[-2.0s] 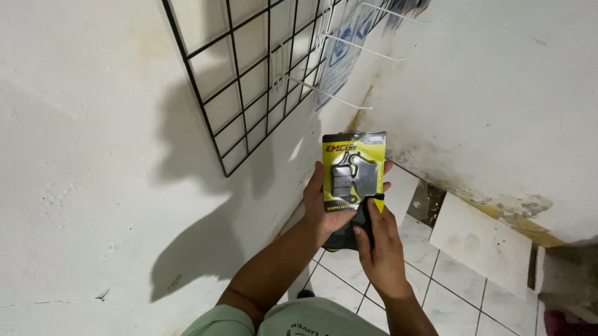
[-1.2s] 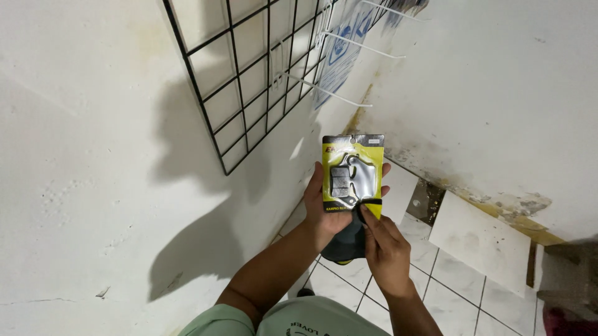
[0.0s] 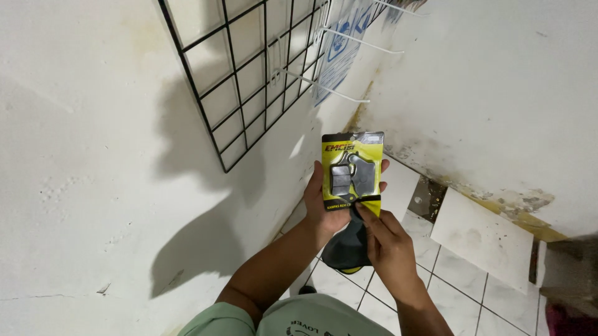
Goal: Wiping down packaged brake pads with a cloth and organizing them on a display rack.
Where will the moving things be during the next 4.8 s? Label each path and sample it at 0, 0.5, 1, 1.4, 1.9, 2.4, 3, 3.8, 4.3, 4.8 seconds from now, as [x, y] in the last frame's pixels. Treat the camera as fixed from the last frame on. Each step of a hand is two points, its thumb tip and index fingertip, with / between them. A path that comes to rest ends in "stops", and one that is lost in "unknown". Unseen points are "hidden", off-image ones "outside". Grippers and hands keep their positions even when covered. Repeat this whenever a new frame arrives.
yellow brake pad package: [352, 171] [351, 172] [350, 172] [361, 176] [361, 175] [361, 178] [355, 171] [355, 175] [365, 179] [359, 179]
dark gray and yellow cloth: [352, 241] [351, 246] [348, 249] [345, 251] [344, 249] [342, 258] [341, 252] [342, 253] [344, 257] [347, 251]
left hand: [316, 160]/[358, 144] [317, 161]/[359, 144] [316, 165]/[357, 143] [326, 172]/[370, 154] [326, 172]/[372, 153] [325, 173]/[372, 157] [318, 167]/[344, 162] [320, 169]/[358, 152] [328, 174]/[351, 177] [324, 170]/[369, 154]
right hand: [371, 230]/[359, 206] [366, 230]/[357, 208] [367, 233]/[362, 212] [361, 236]/[356, 214] [359, 233]/[351, 208] [355, 234]/[344, 208] [356, 235]/[348, 209] [358, 236]/[342, 206] [363, 239]/[343, 208] [362, 240]/[339, 216]

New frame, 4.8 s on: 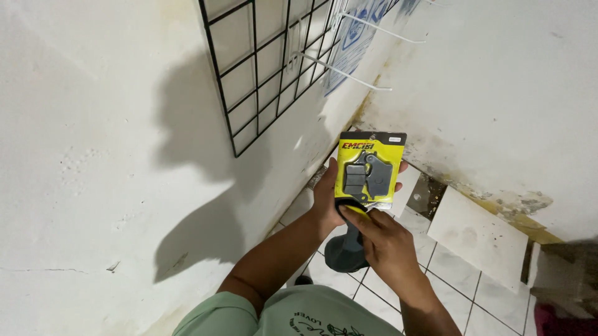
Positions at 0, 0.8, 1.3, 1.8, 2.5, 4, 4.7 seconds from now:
yellow brake pad package: [368, 171] [359, 164] [364, 165] [367, 165] [367, 165] [354, 164] [363, 172]
dark gray and yellow cloth: [350, 243] [369, 242] [357, 244] [349, 245] [358, 243] [358, 240] [345, 247]
left hand: [332, 160]/[379, 145] [325, 154]/[368, 135] [329, 154]/[372, 137] [333, 154]/[376, 139] [332, 153]/[373, 137] [321, 153]/[361, 135] [328, 160]/[366, 142]
right hand: [366, 232]/[345, 207] [393, 226]/[373, 198] [375, 230]/[355, 203] [366, 233]/[344, 205] [378, 233]/[356, 204] [379, 235]/[355, 201] [362, 235]/[340, 202]

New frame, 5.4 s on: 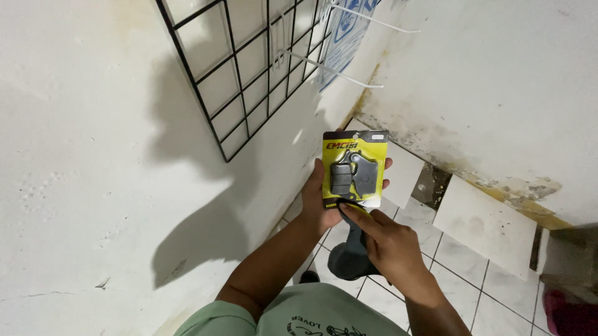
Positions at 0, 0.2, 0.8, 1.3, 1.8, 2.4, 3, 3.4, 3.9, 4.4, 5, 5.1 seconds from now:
yellow brake pad package: [354, 170] [350, 169] [350, 168] [350, 169] [351, 169] [351, 168] [360, 180] [361, 177] [362, 180] stops
dark gray and yellow cloth: [353, 249] [363, 247] [369, 244] [366, 244] [368, 244] [370, 242] [384, 228] [380, 240] [379, 238] stops
left hand: [319, 162]/[350, 132] [315, 160]/[354, 135] [315, 161]/[355, 138] [314, 160]/[358, 139] [316, 159]/[345, 130] [316, 159]/[347, 130] [317, 159]/[355, 153] [326, 163]/[372, 151] [318, 158]/[357, 148] [326, 165]/[357, 142] [318, 163]/[354, 155] [320, 162]/[356, 151]
right hand: [371, 235]/[347, 205] [383, 237]/[356, 205] [391, 226]/[370, 198] [388, 229]/[366, 200] [389, 229]/[367, 199] [389, 227]/[368, 199] [413, 203]/[387, 179] [406, 211]/[383, 189] [407, 208]/[387, 185] [406, 218]/[392, 188] [407, 206]/[388, 183] [404, 208]/[385, 185]

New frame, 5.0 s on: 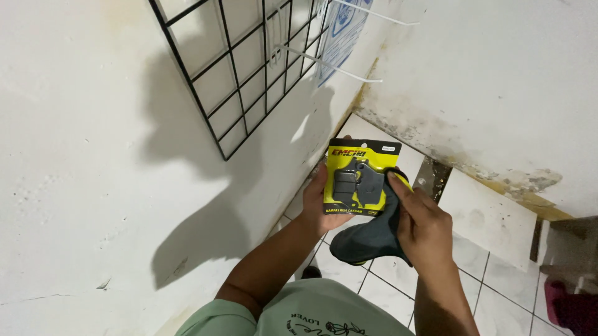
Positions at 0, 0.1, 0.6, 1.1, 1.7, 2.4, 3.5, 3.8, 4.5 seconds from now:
yellow brake pad package: [360, 178] [359, 178] [351, 168] [354, 172] [361, 179] [351, 173] [355, 173] [351, 173] [353, 178]
dark gray and yellow cloth: [378, 232] [376, 232] [368, 246] [370, 241] [377, 235] [369, 237] [371, 236] [368, 233] [368, 232]
left hand: [317, 158]/[353, 149] [319, 158]/[355, 146] [315, 155]/[360, 138] [316, 160]/[360, 142] [324, 161]/[357, 140] [314, 160]/[362, 145] [316, 158]/[346, 135] [315, 159]/[361, 146] [318, 162]/[364, 146]
right hand: [407, 201]/[387, 177] [404, 203]/[385, 179] [394, 222]/[379, 193] [395, 222]/[381, 193] [405, 211]/[392, 184] [393, 223]/[378, 193] [397, 212]/[383, 185] stops

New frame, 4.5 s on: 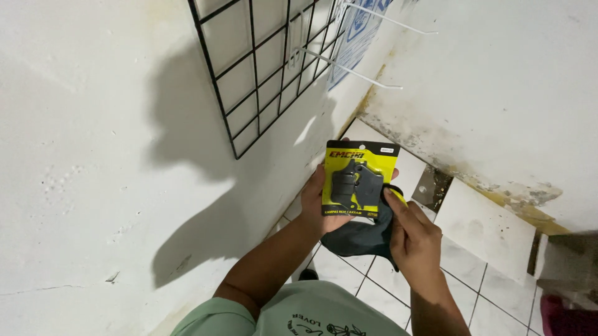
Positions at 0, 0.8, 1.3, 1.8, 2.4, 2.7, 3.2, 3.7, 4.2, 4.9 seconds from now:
yellow brake pad package: [358, 180] [364, 190] [365, 194] [365, 196] [364, 195] [362, 197] [362, 198] [367, 199] stops
dark gray and yellow cloth: [370, 235] [383, 231] [382, 234] [381, 237] [375, 237] [376, 237] [377, 241] [381, 236] stops
left hand: [323, 164]/[369, 149] [325, 164]/[363, 165] [329, 168]/[364, 169] [330, 171]/[367, 172] [329, 175]/[365, 158] [327, 177]/[363, 164] [323, 176]/[360, 172] [335, 180]/[370, 174] [337, 183]/[371, 166] [337, 181]/[370, 166]
right hand: [398, 217]/[387, 191] [410, 202]/[380, 181] [412, 200]/[386, 187] [413, 200]/[387, 190] [407, 199]/[382, 187] [410, 201]/[386, 191] [410, 204]/[387, 192] [409, 200]/[391, 182] [409, 214]/[392, 195] [405, 217]/[389, 193]

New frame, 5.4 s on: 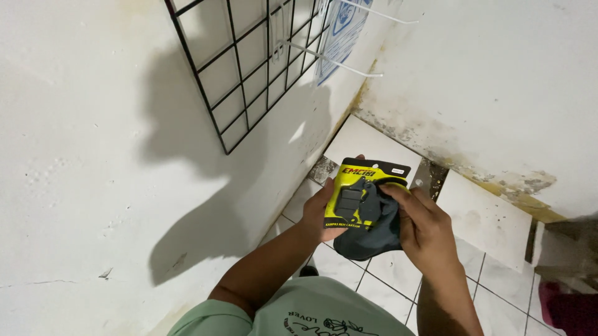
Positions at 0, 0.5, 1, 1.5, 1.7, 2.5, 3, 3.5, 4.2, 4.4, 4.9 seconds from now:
dark gray and yellow cloth: [378, 231] [377, 232] [386, 201] [380, 193] [380, 189] [386, 195] [381, 194] [395, 200] [403, 191] [399, 190] [388, 193]
left hand: [333, 178]/[366, 162] [331, 178]/[365, 161] [337, 185]/[366, 176] [337, 181]/[365, 173] [338, 179]/[368, 172] [343, 180]/[379, 173] [339, 177]/[376, 174] [337, 179]/[368, 167] [338, 184]/[371, 182] [340, 182]/[375, 183] [329, 172]/[359, 155]
right hand: [404, 212]/[386, 188] [403, 217]/[383, 185] [402, 178]/[379, 161] [377, 190]/[348, 179] [382, 186]/[352, 173] [387, 208]/[368, 186] [381, 204]/[358, 186] [396, 196]/[381, 180] [403, 206]/[379, 185] [404, 213]/[374, 185] [385, 218]/[364, 191]

